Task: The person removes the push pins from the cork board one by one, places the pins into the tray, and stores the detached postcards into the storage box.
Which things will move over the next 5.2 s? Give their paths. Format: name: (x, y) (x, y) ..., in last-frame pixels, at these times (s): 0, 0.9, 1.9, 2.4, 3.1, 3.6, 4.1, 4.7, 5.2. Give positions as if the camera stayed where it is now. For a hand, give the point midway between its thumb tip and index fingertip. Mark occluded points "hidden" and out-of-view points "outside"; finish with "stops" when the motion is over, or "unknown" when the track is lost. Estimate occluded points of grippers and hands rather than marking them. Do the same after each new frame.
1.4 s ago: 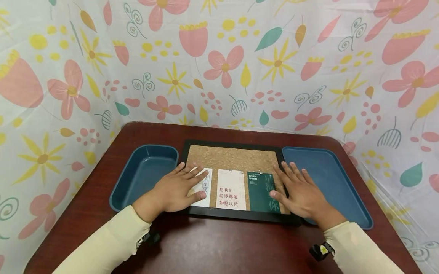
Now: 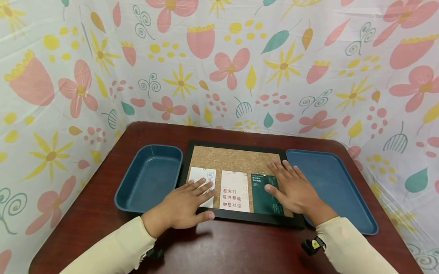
right hand: (275, 174) (267, 174) (253, 171) (245, 171) (239, 169) (236, 169) (232, 169) (229, 170) (225, 169)

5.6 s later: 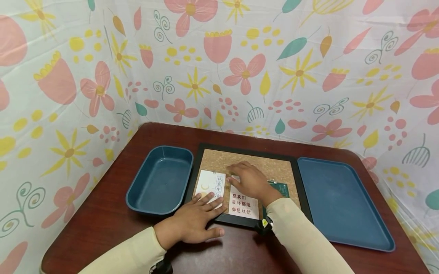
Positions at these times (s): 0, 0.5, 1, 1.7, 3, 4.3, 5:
right hand: (234, 174) (231, 173) (228, 173) (225, 173) (219, 173) (221, 171) (222, 169)

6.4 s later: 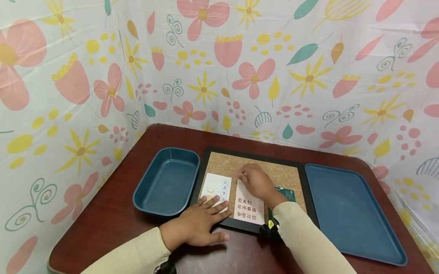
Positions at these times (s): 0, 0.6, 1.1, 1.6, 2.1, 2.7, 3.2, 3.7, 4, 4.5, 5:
small push pin: hidden hidden hidden hidden hidden hidden hidden (285, 184) (288, 185) (292, 186) (297, 187)
right hand: (246, 176) (252, 178) (258, 180) (265, 181) (273, 181) (280, 182) (287, 183) (293, 185) (297, 186) (301, 187) (306, 188)

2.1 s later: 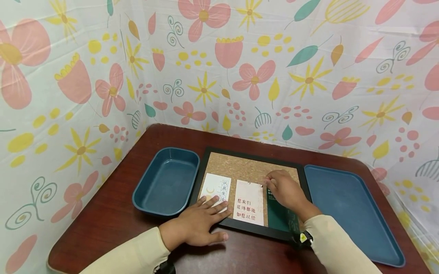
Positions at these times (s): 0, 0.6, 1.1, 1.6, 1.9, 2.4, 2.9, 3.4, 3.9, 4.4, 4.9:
small push pin: hidden hidden hidden (284, 185) (287, 186) (291, 186) (297, 187) (302, 190) (305, 191) (311, 193) (316, 196)
right hand: (272, 182) (280, 183) (286, 184) (292, 185) (296, 187) (300, 188) (305, 189) (310, 192) (314, 192) (319, 194) (323, 196)

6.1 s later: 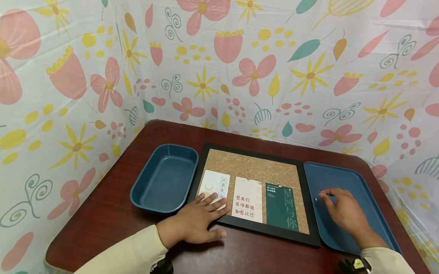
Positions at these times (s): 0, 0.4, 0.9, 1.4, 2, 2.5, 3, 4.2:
right hand: (326, 195) (321, 194) (309, 191) (297, 189) (276, 187) (267, 187) (258, 188) (237, 191)

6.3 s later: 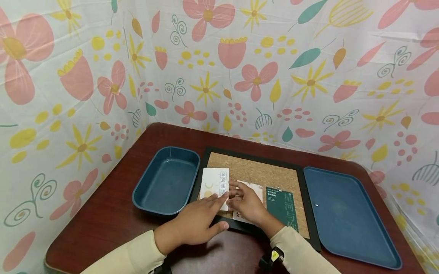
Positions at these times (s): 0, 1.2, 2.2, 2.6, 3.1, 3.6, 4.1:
white postcard with yellow moon design: (214, 189) (222, 184) (220, 183) (217, 183) (213, 182) (208, 181) (201, 181)
left hand: (235, 208) (158, 158) (156, 169) stops
right hand: (235, 190) (242, 189) (240, 188) (237, 187) (233, 186) (228, 186) (222, 186)

